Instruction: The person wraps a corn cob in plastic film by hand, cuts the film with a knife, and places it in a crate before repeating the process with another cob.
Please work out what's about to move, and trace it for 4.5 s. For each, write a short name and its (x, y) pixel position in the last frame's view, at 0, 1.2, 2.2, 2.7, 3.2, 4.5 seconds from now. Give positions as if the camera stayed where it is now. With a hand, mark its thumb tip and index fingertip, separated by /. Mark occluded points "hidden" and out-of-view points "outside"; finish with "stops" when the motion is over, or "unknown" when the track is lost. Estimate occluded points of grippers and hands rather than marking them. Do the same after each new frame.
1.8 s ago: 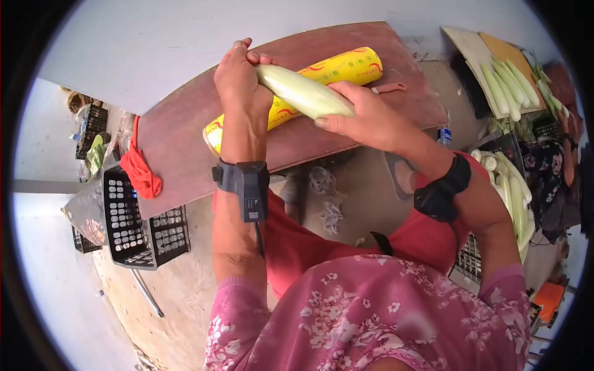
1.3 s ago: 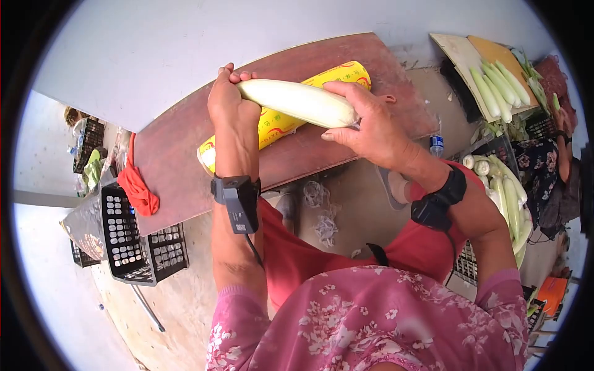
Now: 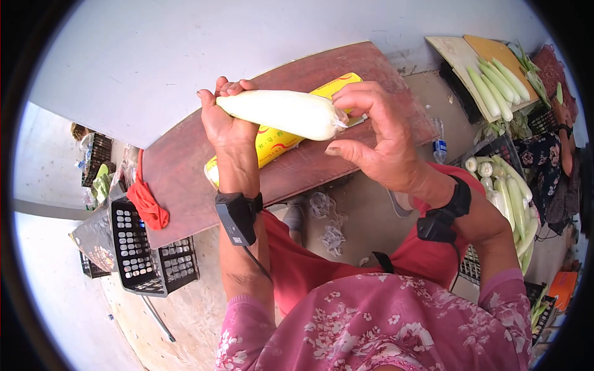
pale green corn cob: (280, 112) (275, 113) (266, 123) (272, 124) (272, 126) (280, 126)
left hand: (196, 94)/(218, 83) (193, 99)/(209, 89) (168, 95)/(200, 88) (184, 85)/(222, 78) (187, 80)/(229, 77) (204, 80)/(239, 78)
right hand: (330, 148)/(337, 106) (335, 146)/(343, 85) (346, 113)/(332, 96) (328, 127)/(326, 122) (325, 130)/(325, 127) (307, 139)/(304, 126)

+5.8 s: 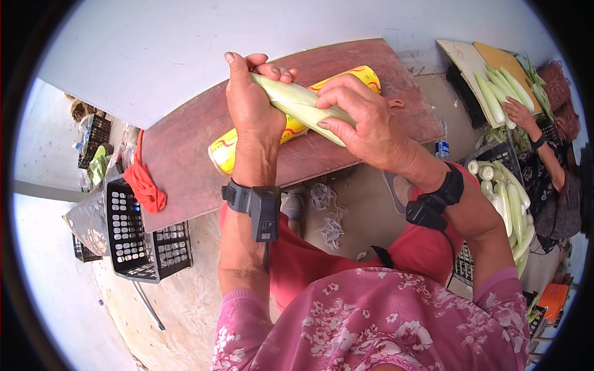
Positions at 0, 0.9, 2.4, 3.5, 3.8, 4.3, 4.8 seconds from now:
pale green corn cob: (303, 107) (311, 110) (320, 121) (324, 90) (322, 90) stops
left hand: (226, 55)/(262, 59) (240, 56)/(273, 65) (238, 45)/(261, 53) (292, 77)/(287, 86) (282, 79)/(283, 87) (285, 71)/(280, 79) (272, 75)/(275, 83)
right hand: (327, 121)/(326, 104) (327, 121)/(331, 114) (341, 155)/(320, 139) (352, 119)/(356, 84) (351, 119)/(355, 86) (348, 117)/(354, 84) (346, 121)/(350, 87)

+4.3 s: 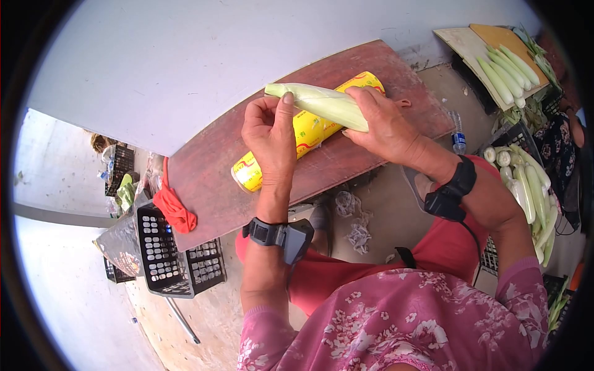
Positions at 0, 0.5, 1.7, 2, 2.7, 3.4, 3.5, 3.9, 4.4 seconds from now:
pale green corn cob: (321, 105) (320, 107) (320, 112) (319, 115) (323, 110) (323, 114) (325, 112) (310, 118) (297, 157)
left hand: (285, 95)/(283, 102) (274, 99)/(279, 105) (273, 101)/(266, 104) (267, 102)/(263, 104) (269, 97)/(285, 96) (270, 87)/(284, 101) (263, 85)/(281, 97) (273, 106)/(308, 76) (266, 149)/(278, 133)
right hand: (352, 127)/(351, 95) (350, 131)/(348, 98) (350, 134)/(346, 99) (348, 139)/(346, 102) (350, 134)/(352, 103) (348, 141)/(344, 100) (348, 144)/(343, 104) (349, 164)/(335, 122) (337, 208)/(323, 159)

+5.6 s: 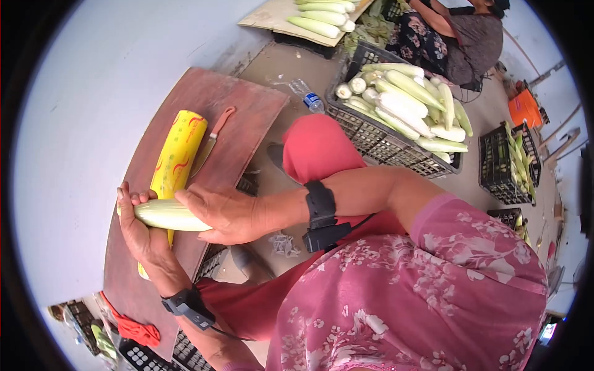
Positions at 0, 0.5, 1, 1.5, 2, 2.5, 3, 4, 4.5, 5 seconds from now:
pale green corn cob: (172, 215) (186, 214) (196, 210) (196, 205) (288, 128) (356, 99) (395, 85) (362, 102) stops
left hand: (119, 191)/(126, 180) (105, 177)/(114, 150) (119, 157)/(134, 142) (107, 149)/(115, 129) (111, 147)/(113, 142) (130, 153)/(135, 148) (135, 155)/(141, 149) (136, 159)/(142, 154) stops
right hand: (205, 237)/(183, 198) (214, 242)/(199, 215) (214, 237)/(212, 212) (214, 228)/(205, 216) (317, 147)/(288, 148) (359, 114)/(367, 97) (394, 103)/(406, 86) (370, 119)/(370, 95) (373, 119)/(372, 102) (366, 117)/(366, 106)

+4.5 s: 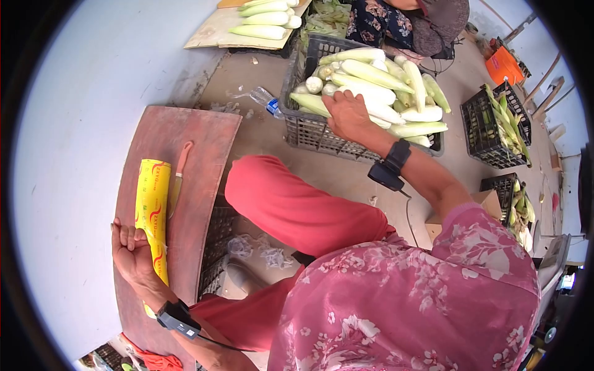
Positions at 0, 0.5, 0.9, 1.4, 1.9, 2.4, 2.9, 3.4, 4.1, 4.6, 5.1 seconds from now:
pale green corn cob: (319, 106) (319, 105) (298, 133) (208, 268) (208, 268) (208, 268) (208, 268) (208, 268) hidden hidden hidden
left hand: (113, 224)/(116, 219) (115, 223)/(119, 218) (107, 242)/(112, 237) (105, 301)/(106, 295) (106, 303)/(108, 296) (104, 292)/(106, 286) (103, 293)/(105, 287) (106, 292)/(107, 284) (157, 264)/(152, 263) (156, 257)/(150, 256) (154, 255)/(145, 254)
right hand: (333, 120)/(329, 102) (326, 119)/(324, 108) (277, 125)/(262, 108) outside outside outside outside outside (148, 224)/(137, 224) (144, 227)/(139, 225) (136, 225)/(133, 223)

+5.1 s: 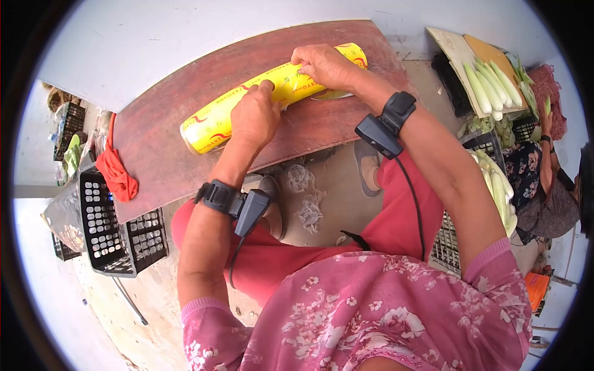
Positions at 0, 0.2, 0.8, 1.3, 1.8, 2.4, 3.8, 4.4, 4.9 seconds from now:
left hand: (277, 103)/(269, 91) (280, 105)/(271, 95) (284, 97)/(276, 86) (302, 90)/(302, 84) (307, 96)/(303, 95) (309, 103)/(306, 104) (302, 125)/(304, 126) (295, 108)/(296, 107) (298, 109)/(298, 105)
right hand: (297, 66)/(297, 62) (299, 67)/(300, 66) (303, 72)/(308, 69) (313, 81)/(310, 77) (330, 76)/(328, 71) (343, 67)/(347, 63) (371, 104)/(369, 100) (372, 90)/(373, 85) (371, 83)/(373, 80)

